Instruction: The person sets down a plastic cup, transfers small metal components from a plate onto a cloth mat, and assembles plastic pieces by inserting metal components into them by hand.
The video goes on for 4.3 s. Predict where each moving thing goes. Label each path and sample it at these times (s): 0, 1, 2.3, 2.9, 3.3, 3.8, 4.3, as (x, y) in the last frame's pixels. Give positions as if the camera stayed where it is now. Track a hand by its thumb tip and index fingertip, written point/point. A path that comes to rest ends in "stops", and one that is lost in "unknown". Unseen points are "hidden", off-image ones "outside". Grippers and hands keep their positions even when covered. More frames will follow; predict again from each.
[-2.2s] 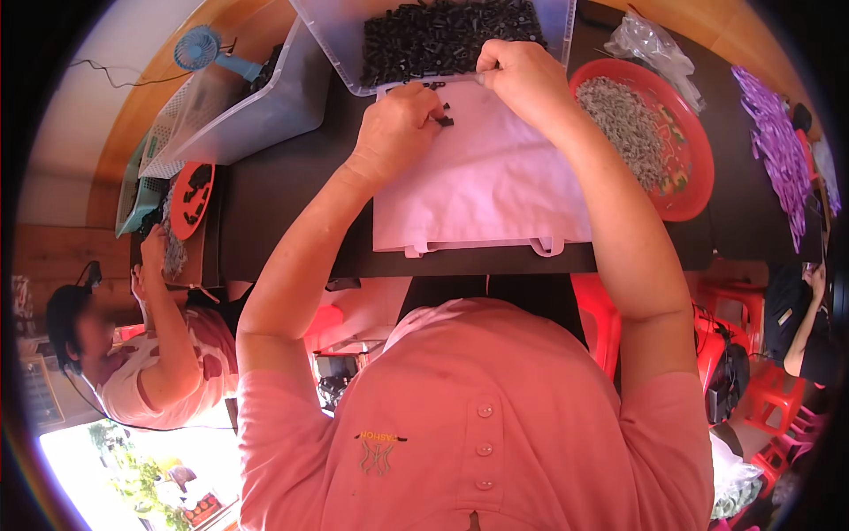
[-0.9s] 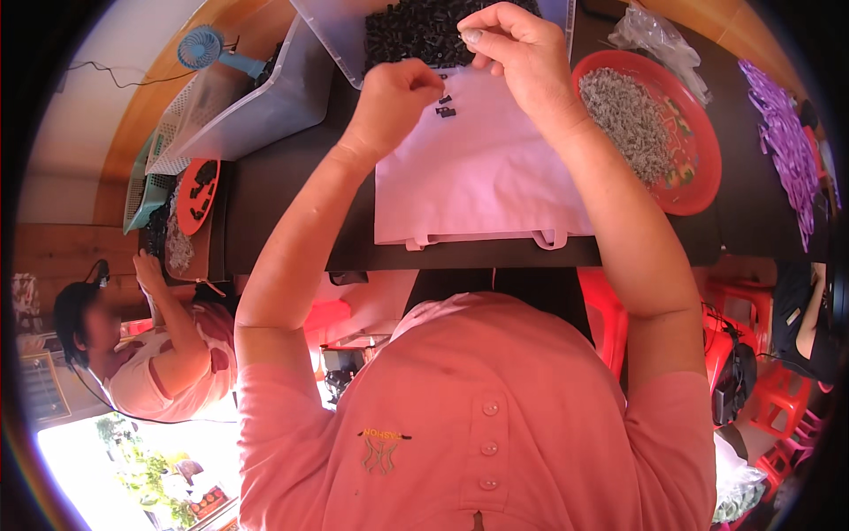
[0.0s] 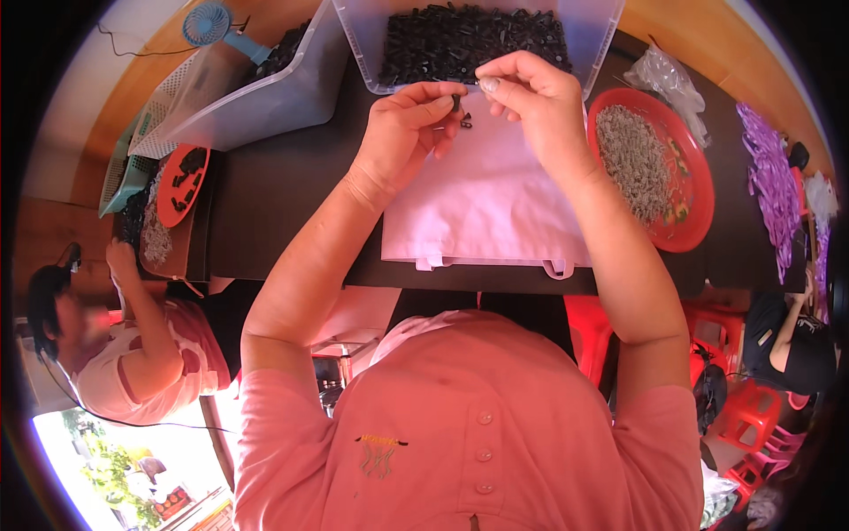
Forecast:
small black plastic piece: (456, 101) (458, 98) (464, 110) (427, 82) (437, 91) (443, 97) (468, 112)
left hand: (448, 98)/(464, 97) (442, 90)/(461, 99) (456, 108)/(468, 109) (414, 82)/(424, 83) (427, 93)/(436, 92) (434, 98)/(443, 97) (459, 113)/(468, 111)
right hand: (487, 83)/(483, 78) (480, 101)/(474, 96) (477, 105)/(466, 97) (486, 115)/(476, 108) (475, 125)/(475, 120) (472, 126)/(474, 122) (475, 88)/(470, 84)

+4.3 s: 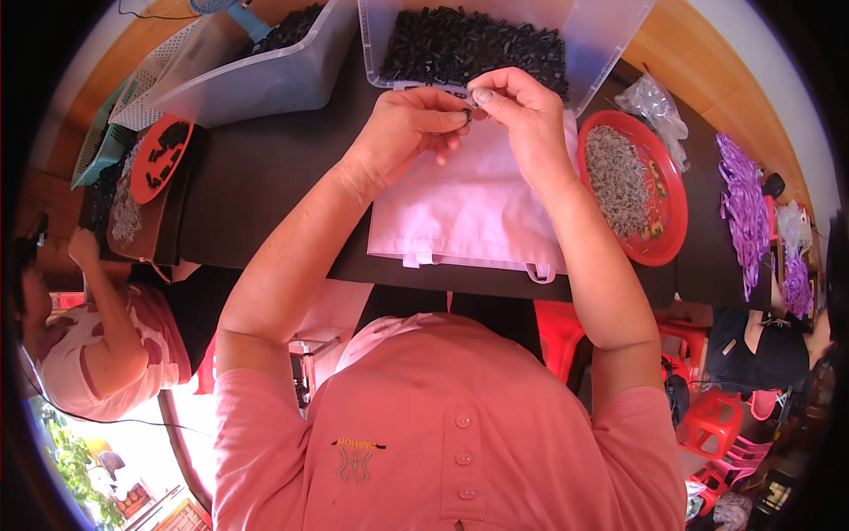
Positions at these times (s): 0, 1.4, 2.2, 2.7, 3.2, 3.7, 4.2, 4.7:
right hand: (479, 92)/(474, 88) (479, 104)/(471, 97) (476, 113)/(474, 105) (480, 114)/(477, 107) (491, 104)/(488, 101) (480, 109)/(483, 105) (474, 115)/(476, 102) (465, 124)/(468, 96)

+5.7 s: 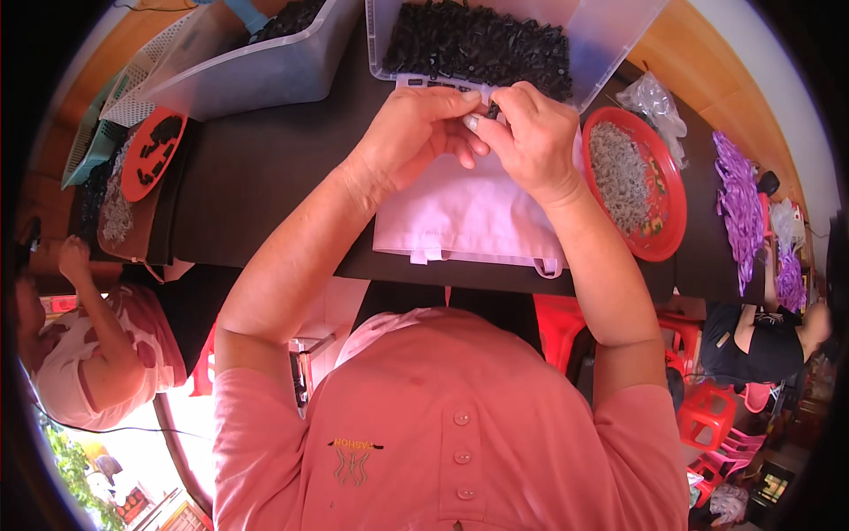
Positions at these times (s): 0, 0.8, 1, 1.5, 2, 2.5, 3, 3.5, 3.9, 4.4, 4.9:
clear plastic bag: (653, 112) (653, 112) (653, 112) (653, 112) (653, 112) (653, 112) (653, 112) (653, 112) (653, 112) (653, 112) (682, 143)
left hand: (477, 97)/(488, 117) (442, 81)/(438, 65) (457, 121)/(457, 105) (496, 165)/(503, 141) (506, 200)/(513, 178) (500, 189)/(506, 165) (498, 191)/(504, 171) (537, 181)/(552, 163) (599, 176)/(614, 167) (608, 83)/(606, 83) (607, 98)/(604, 95)
right hand: (477, 121)/(498, 109) (521, 70)/(532, 62) (509, 79)/(520, 70) (680, 195)/(693, 188) (614, 94)/(611, 89) (610, 90)/(600, 82) (598, 75)/(591, 71) (626, 102)/(620, 102) (636, 108)/(628, 103) (629, 103)/(623, 103) (657, 111)/(655, 103)

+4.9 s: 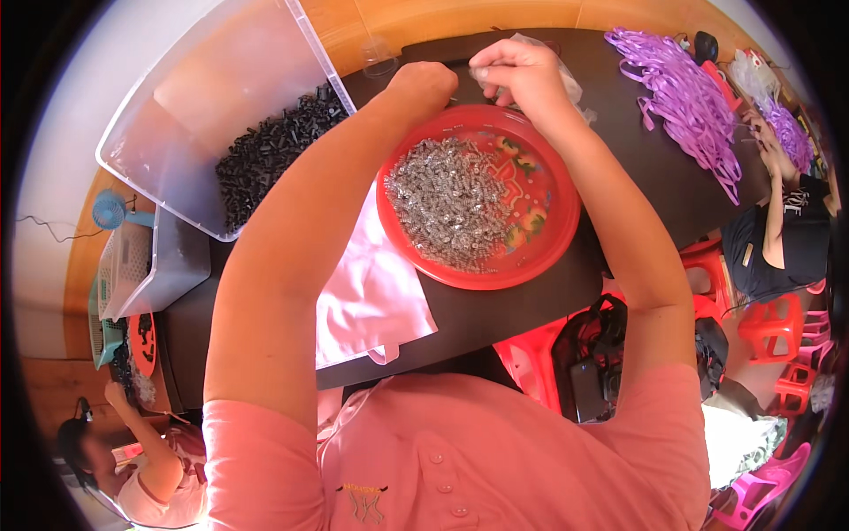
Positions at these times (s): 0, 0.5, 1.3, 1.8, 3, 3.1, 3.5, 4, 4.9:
red plate of metal springs: (478, 196) (478, 196) (478, 196) (478, 196) (475, 194) (442, 207) (357, 317) (354, 336) (348, 366)
thin wooden stick: hidden hidden hidden (448, 102) hidden hidden hidden (315, 309) (342, 250)
clear plastic bag: (557, 77) (513, 73) (547, 68) (511, 79) stops
left hand: (439, 96)/(437, 95) (437, 92)/(433, 89) (452, 106)/(444, 100) (386, 180)/(384, 174) (369, 257)/(371, 196) (355, 279)/(338, 197) (299, 369)/(291, 274) unknown
right hand: (479, 74)/(472, 67) (539, 46)/(534, 36) (486, 94)/(479, 86) (474, 99)/(466, 92) (579, 114)/(577, 114) (561, 121)/(560, 120) (438, 186)/(439, 175) (323, 295)/(327, 287) (350, 240)/(351, 233)

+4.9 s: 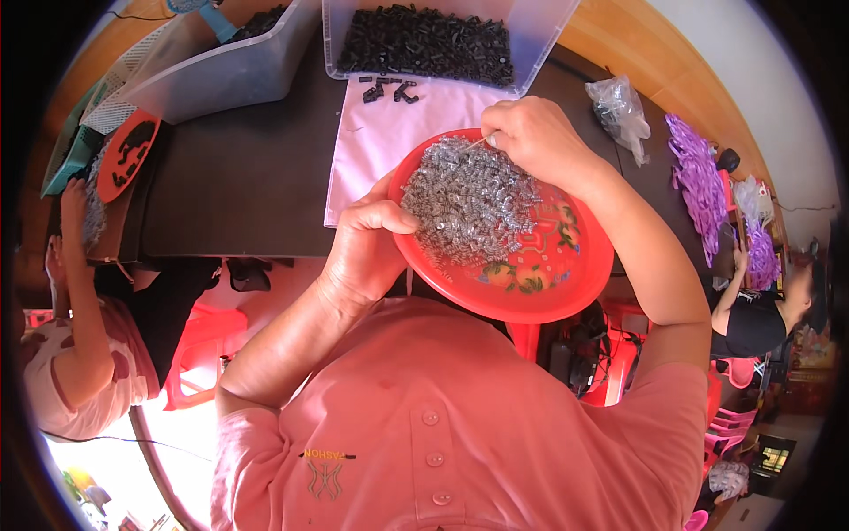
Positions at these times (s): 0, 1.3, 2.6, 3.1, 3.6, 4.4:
red plate of metal springs: (500, 226) (498, 233) (498, 238) (495, 247) stops
thin wooden stick: (479, 141) (491, 144) (464, 155) (479, 162) (496, 162) (491, 136)
right hand: (497, 136)/(497, 132) (512, 139)/(512, 135) (484, 149)/(479, 146) (505, 150)/(502, 145) (523, 150)/(521, 148) (519, 138)/(516, 133)

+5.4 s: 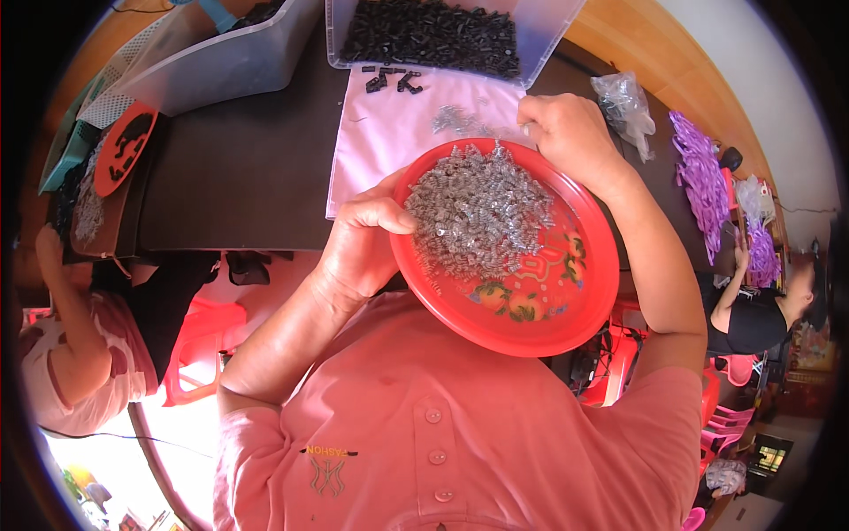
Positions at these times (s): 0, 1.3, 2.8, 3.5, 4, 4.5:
red plate of metal springs: (504, 247) (503, 247) (583, 193) (594, 168) (590, 142) (591, 133)
thin wooden stick: (512, 127) (482, 160) hidden (596, 134) (648, 169) (631, 165)
left hand: (407, 222)/(453, 166) (407, 225)/(451, 166) (558, 196)/(560, 159) (545, 157)/(546, 155) (552, 145)/(552, 147) (558, 136)/(557, 134)
right hand: (533, 130)/(530, 126) (512, 150)/(507, 145) (631, 183)/(627, 180) (614, 143)/(610, 140) (651, 183)/(652, 176) (634, 181)/(637, 173)

